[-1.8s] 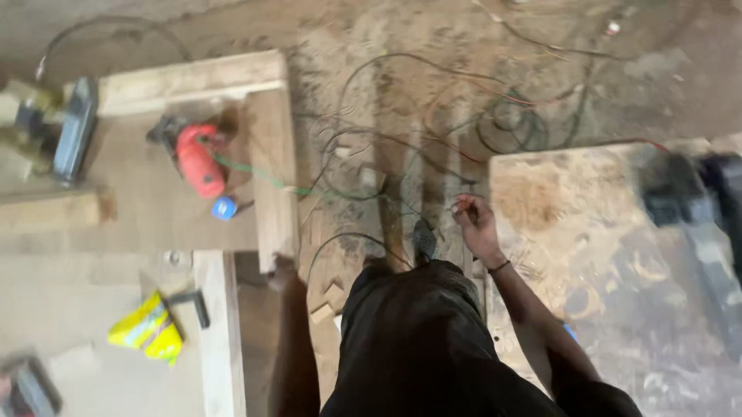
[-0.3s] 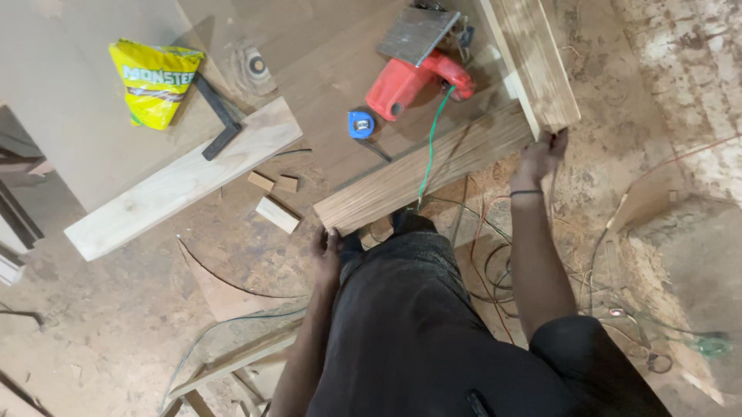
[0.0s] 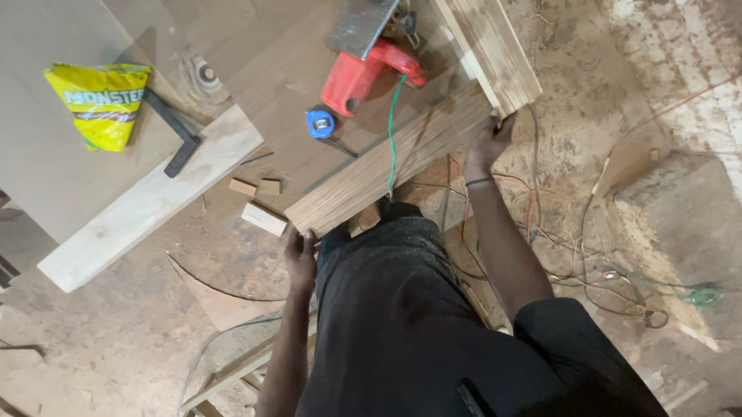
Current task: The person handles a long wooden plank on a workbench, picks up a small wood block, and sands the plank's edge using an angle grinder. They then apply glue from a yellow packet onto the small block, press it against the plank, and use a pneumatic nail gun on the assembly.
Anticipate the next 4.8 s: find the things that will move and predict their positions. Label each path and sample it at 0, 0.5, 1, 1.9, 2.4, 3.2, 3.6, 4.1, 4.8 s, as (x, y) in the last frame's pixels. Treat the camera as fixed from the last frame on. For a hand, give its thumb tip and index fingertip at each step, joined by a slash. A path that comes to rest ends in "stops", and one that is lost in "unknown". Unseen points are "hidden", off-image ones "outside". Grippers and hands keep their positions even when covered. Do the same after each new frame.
black try square: (181, 136) (181, 136) (181, 136) (181, 136) (181, 136) (181, 136) (181, 136) (169, 136) (144, 170)
left hand: (308, 230)/(306, 220) (306, 230)/(306, 217) (320, 220)/(317, 206) (306, 259)/(295, 258) (307, 263)/(294, 266) (253, 245)/(246, 246) (249, 256)/(241, 253) (235, 292)/(232, 294) (176, 247)/(175, 248)
right hand: (501, 94)/(529, 78) (486, 102)/(513, 96) (472, 109)/(498, 97) (444, 240)/(444, 241) (445, 191)/(455, 173) (402, 254)/(407, 247) (349, 211)/(355, 205) (166, 158)/(162, 123) (143, 163)/(141, 130)

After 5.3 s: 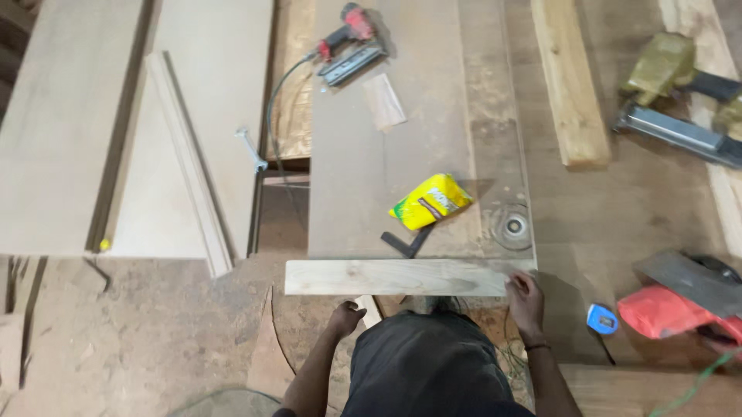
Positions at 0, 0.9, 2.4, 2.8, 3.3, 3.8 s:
left hand: (371, 306)/(357, 301) (316, 365)/(313, 376) (272, 316)/(276, 302) (274, 330)/(280, 315) (266, 330)/(269, 315) (308, 341)/(310, 325)
right hand: (501, 273)/(506, 262) (360, 279)/(365, 260) (340, 366)/(364, 375) outside outside outside

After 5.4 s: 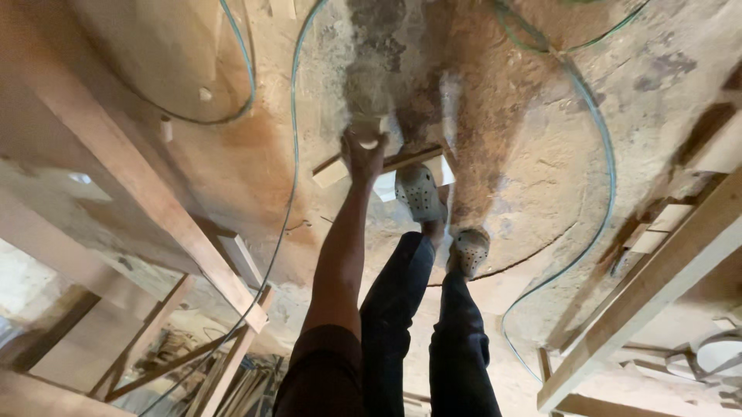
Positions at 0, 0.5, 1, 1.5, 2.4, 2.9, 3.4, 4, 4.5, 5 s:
small square wood block: (366, 130) outside hidden hidden hidden hidden hidden hidden hidden hidden
left hand: (388, 128)/(354, 115) (444, 314)/(676, 358) unknown

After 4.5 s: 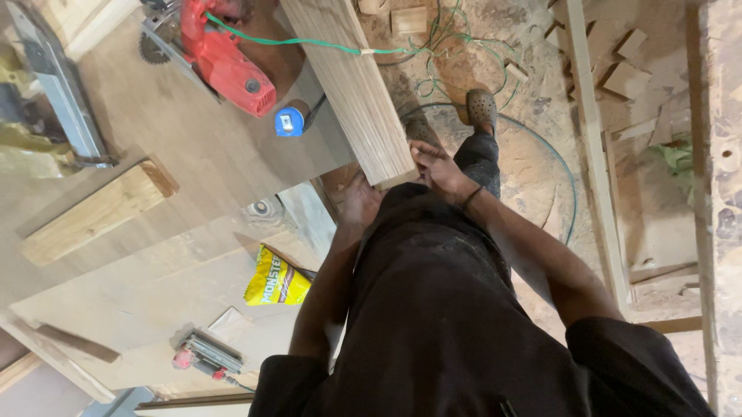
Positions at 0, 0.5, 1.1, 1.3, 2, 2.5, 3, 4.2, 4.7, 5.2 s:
small square wood block: (400, 178) hidden hidden hidden (460, 166) (450, 150) (381, 130) (369, 130) (384, 132) (369, 116)
left hand: (363, 160)/(380, 150) (359, 156)/(372, 146) (362, 148)/(374, 136) (364, 146)/(376, 133) (462, 181)/(441, 151) (424, 167)/(412, 133) (403, 156)/(333, 132) (401, 137)/(340, 145) (406, 163)/(373, 118) (401, 149)/(326, 119)
right hand: (407, 142)/(396, 136) (408, 136)/(401, 134) (406, 133)/(396, 125) (410, 132)/(399, 126) (482, 148)/(478, 138) (489, 150)/(493, 131) (413, 129)/(411, 109) (419, 79)/(412, 74) (401, 124)/(365, 100) (413, 91)/(390, 78)

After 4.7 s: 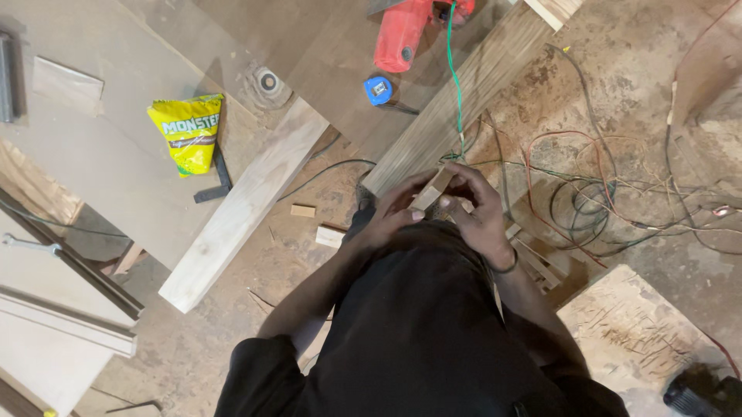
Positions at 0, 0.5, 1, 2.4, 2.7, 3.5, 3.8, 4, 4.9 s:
small square wood block: (431, 189) (439, 173) (430, 186) (457, 213) (449, 194) (511, 192) (509, 213) (500, 235) (434, 242)
left hand: (420, 217)/(432, 174) (428, 208)/(432, 146) (424, 195)/(410, 154) (440, 213)/(434, 193) (435, 191)/(430, 183) (493, 188)/(494, 167) (500, 199)/(497, 188) (503, 216)/(504, 204) (420, 224)/(422, 230)
right hand: (443, 198)/(449, 165) (465, 195)/(467, 174) (456, 202)/(463, 189) (477, 216)/(474, 207) (470, 206)/(463, 191) (532, 197)/(528, 199) (518, 232)/(519, 237) (504, 250)/(506, 256) (459, 247)/(463, 244)

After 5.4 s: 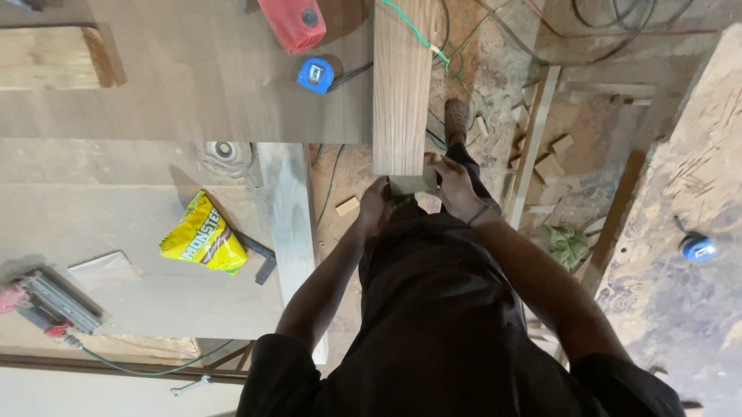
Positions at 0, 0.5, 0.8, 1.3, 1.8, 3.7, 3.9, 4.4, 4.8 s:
small square wood block: (412, 182) (398, 180) (397, 180) (392, 179) (394, 177) hidden hidden hidden hidden
left hand: (387, 167)/(403, 170) (376, 148)/(392, 137) (369, 144)/(387, 135) (360, 139)/(378, 129) (367, 137)/(384, 127) (378, 137)/(382, 129) (377, 136)/(380, 128) (365, 131)/(382, 122) (373, 134)/(388, 125)
right hand: (432, 149)/(416, 151) (424, 137)/(410, 139) (426, 141)/(410, 138) (417, 136)/(402, 138) (421, 132)/(406, 132) unknown

